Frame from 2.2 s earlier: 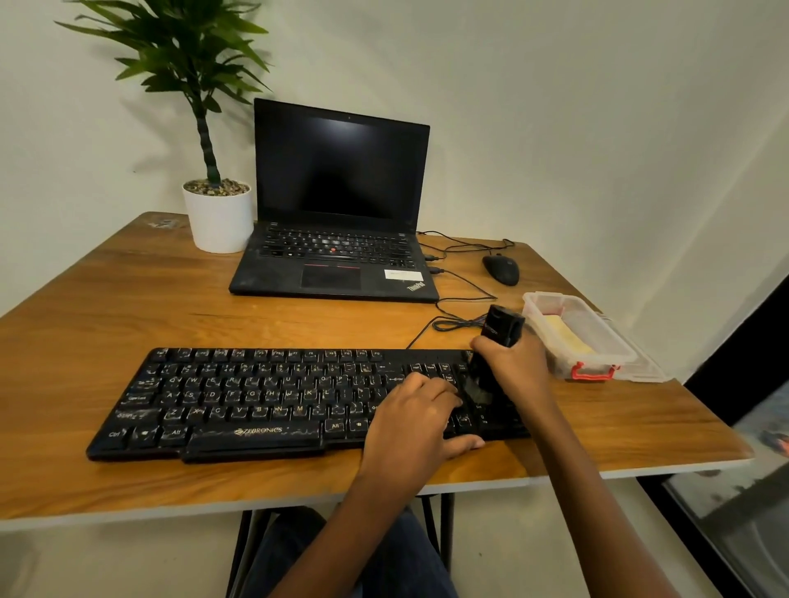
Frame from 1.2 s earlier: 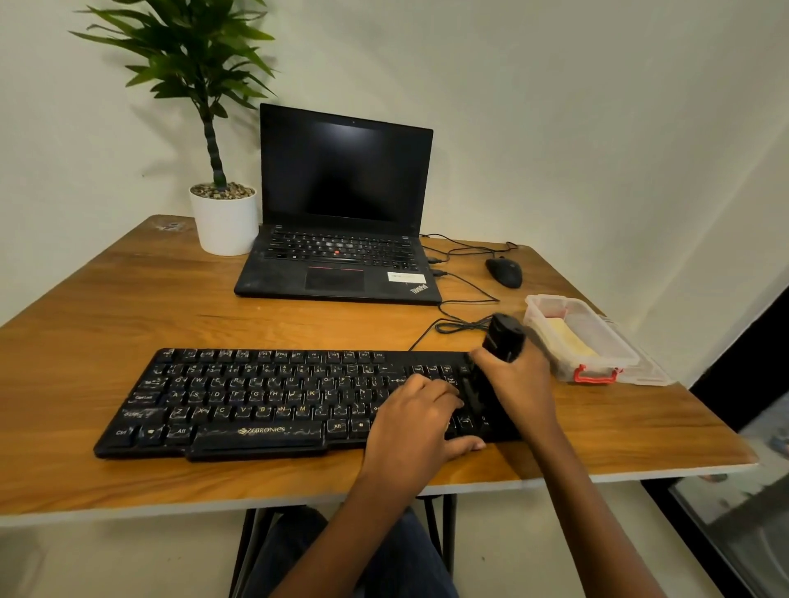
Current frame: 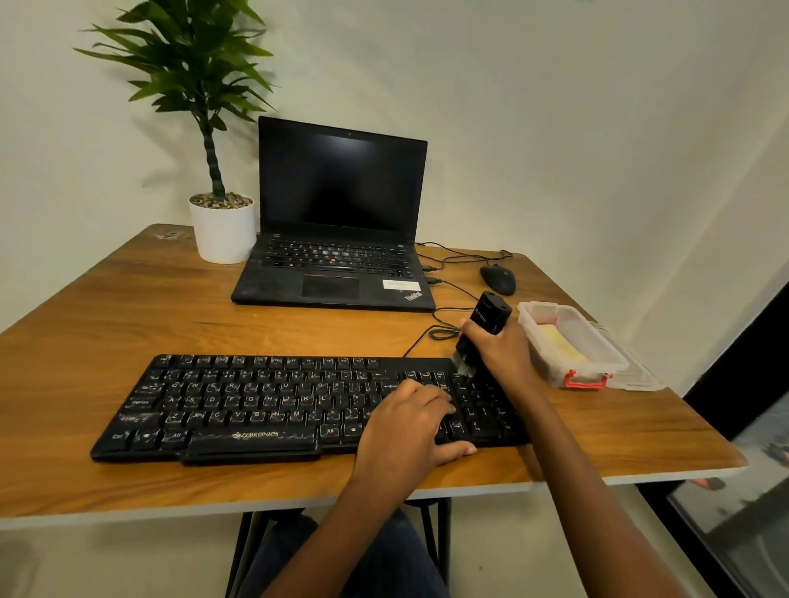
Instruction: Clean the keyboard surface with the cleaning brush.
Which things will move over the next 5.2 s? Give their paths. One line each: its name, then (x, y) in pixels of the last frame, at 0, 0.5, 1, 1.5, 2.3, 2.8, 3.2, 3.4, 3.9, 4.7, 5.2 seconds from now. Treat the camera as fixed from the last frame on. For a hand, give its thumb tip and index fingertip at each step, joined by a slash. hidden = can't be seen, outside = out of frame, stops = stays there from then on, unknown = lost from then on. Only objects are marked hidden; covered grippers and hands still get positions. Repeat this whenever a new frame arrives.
black cleaning brush: (481, 330) (495, 336) (532, 358) (534, 389) (495, 397) (482, 388) (480, 389) (492, 390) (487, 383) (469, 348) (471, 340)
left hand: (482, 444)/(458, 416) (478, 455)/(455, 416) (482, 442)/(456, 415) (478, 453)/(453, 415) (439, 443)/(417, 420) stops
right hand: (460, 316)/(473, 318) (469, 325)/(480, 321) (510, 344)/(522, 337) (511, 366)/(520, 363) (470, 376)/(474, 373) (458, 367)/(465, 372) (457, 371)/(462, 372) (470, 366)/(475, 369) (467, 362)/(471, 365) (451, 329)/(458, 333) (456, 318)/(461, 323)

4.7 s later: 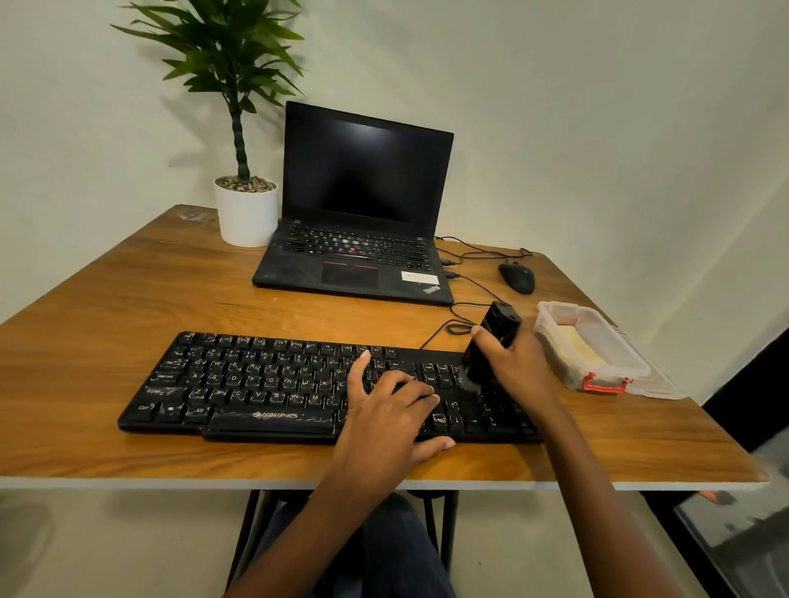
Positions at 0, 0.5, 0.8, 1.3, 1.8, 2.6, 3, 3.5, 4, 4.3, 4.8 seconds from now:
black cleaning brush: (489, 343) (491, 336) (499, 357) (489, 355) (484, 354) (474, 331) (481, 351) (480, 356) (474, 354) (458, 329) (465, 335)
right hand: (473, 323)/(479, 328) (478, 312)/(483, 318) (481, 332)/(492, 331) (468, 333)/(478, 334) (463, 332)/(475, 334) (456, 316)/(468, 314) (461, 331)/(471, 334) (463, 332)/(468, 341) (457, 333)/(462, 339) (440, 313)/(449, 318) (445, 319)/(453, 323)

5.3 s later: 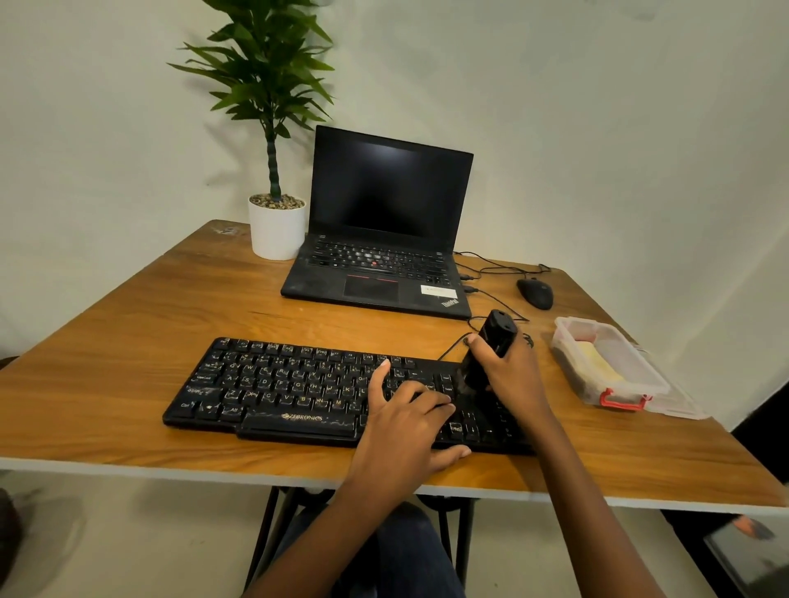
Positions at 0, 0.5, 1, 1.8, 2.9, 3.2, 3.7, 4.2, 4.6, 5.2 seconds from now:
black cleaning brush: (487, 350) (495, 349) (484, 363) (473, 349) (472, 353) (466, 348) (488, 359) (504, 391) (500, 395) (493, 394)
left hand: (473, 447)/(452, 420) (476, 446)/(453, 424) (469, 443)/(449, 417) (466, 439)/(445, 422) (465, 441)/(445, 424) (465, 440)/(445, 424) (456, 444)/(444, 424) (455, 440)/(443, 426) (455, 441)/(440, 426) (453, 444)/(433, 414)
right hand: (469, 335)/(478, 340) (476, 335)/(483, 341) (463, 347)/(474, 353) (453, 336)/(462, 342) (451, 339)/(466, 345) (445, 336)/(465, 341) (470, 346)/(479, 355) (482, 370)/(488, 373) (480, 376)/(486, 379) (469, 379)/(475, 382)

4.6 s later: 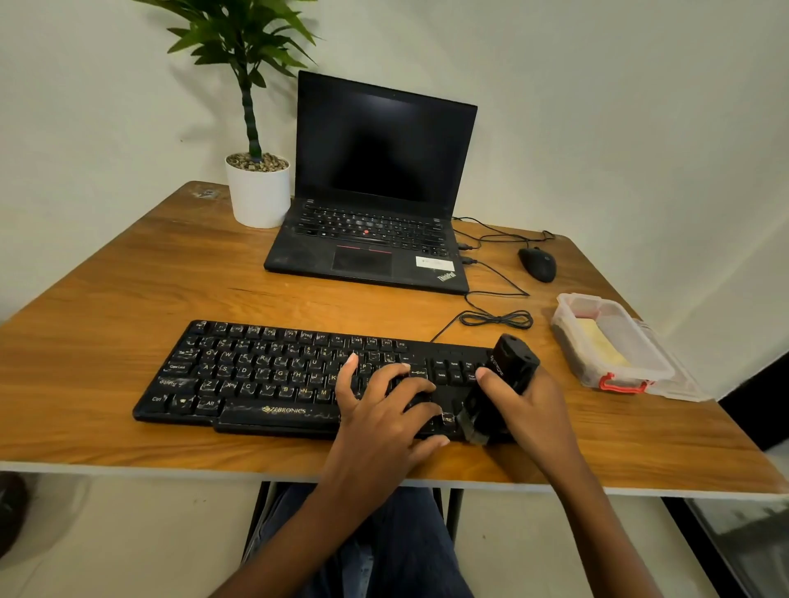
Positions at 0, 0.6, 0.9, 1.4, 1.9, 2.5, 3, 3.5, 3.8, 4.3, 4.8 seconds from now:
black cleaning brush: (497, 387) (489, 387) (480, 375) (479, 386) (471, 365) (468, 382) (460, 383) (448, 364) (462, 354) (449, 344) (445, 329)
left hand: (446, 434)/(432, 416) (445, 437)/(425, 403) (447, 437)/(424, 405) (424, 432)/(402, 396) (393, 429)/(377, 393) stops
right hand: (475, 366)/(483, 370) (463, 371)/(470, 374) (457, 358)/(466, 366) (455, 367)/(463, 369) (449, 349)/(458, 359) (445, 363)/(451, 368) (436, 362)/(446, 369) (424, 350)/(436, 361) (442, 335)/(451, 341) (430, 329)/(440, 334) (429, 311)/(437, 319)

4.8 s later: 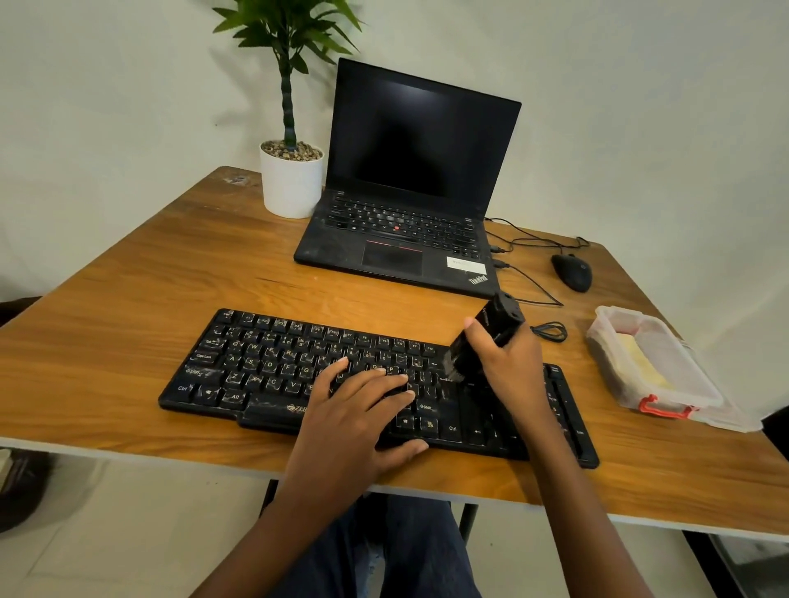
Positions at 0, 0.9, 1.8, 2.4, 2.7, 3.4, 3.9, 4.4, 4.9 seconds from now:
black cleaning brush: (483, 337) (474, 339) (477, 360) (476, 338) (449, 312) (454, 313) (450, 315) (463, 338) (479, 356)
right hand: (467, 317)/(475, 326) (455, 316)/(467, 325) (458, 338)/(466, 350) (457, 318)/(467, 324) (433, 294)/(442, 299) (435, 295)/(449, 301) (429, 296)/(444, 299) (446, 317)/(453, 322) (459, 336)/(470, 347)

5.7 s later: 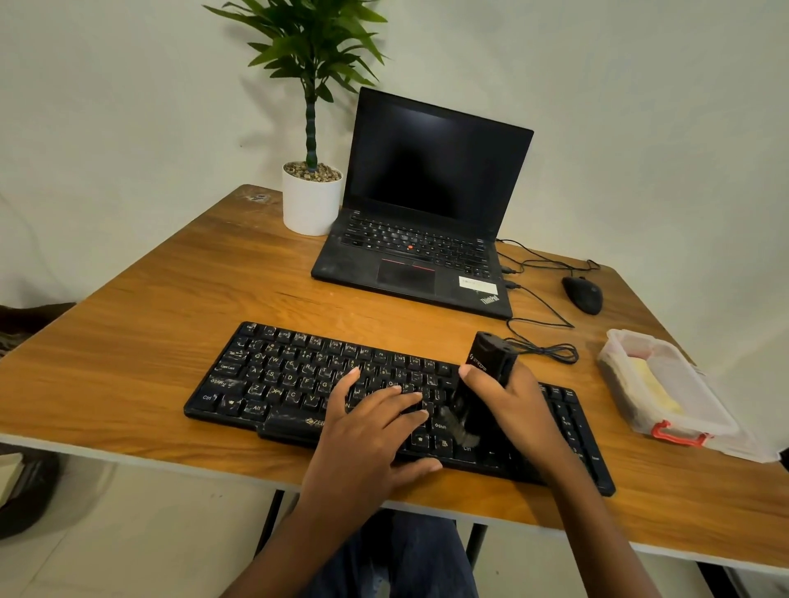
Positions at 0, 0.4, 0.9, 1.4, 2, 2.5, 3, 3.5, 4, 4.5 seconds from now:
black cleaning brush: (480, 386) (478, 361) (472, 369) (468, 361) (466, 356) (474, 382) (485, 399) (476, 408) (468, 335) (476, 402)
right hand: (458, 363)/(466, 375) (457, 340)/(467, 350) (452, 350)/(463, 360) (450, 345)/(458, 352) (447, 339)/(461, 347) (446, 364)/(469, 371) (459, 378)/(477, 383) (443, 394)/(463, 393) (448, 320)/(468, 319) (446, 385)/(465, 393)

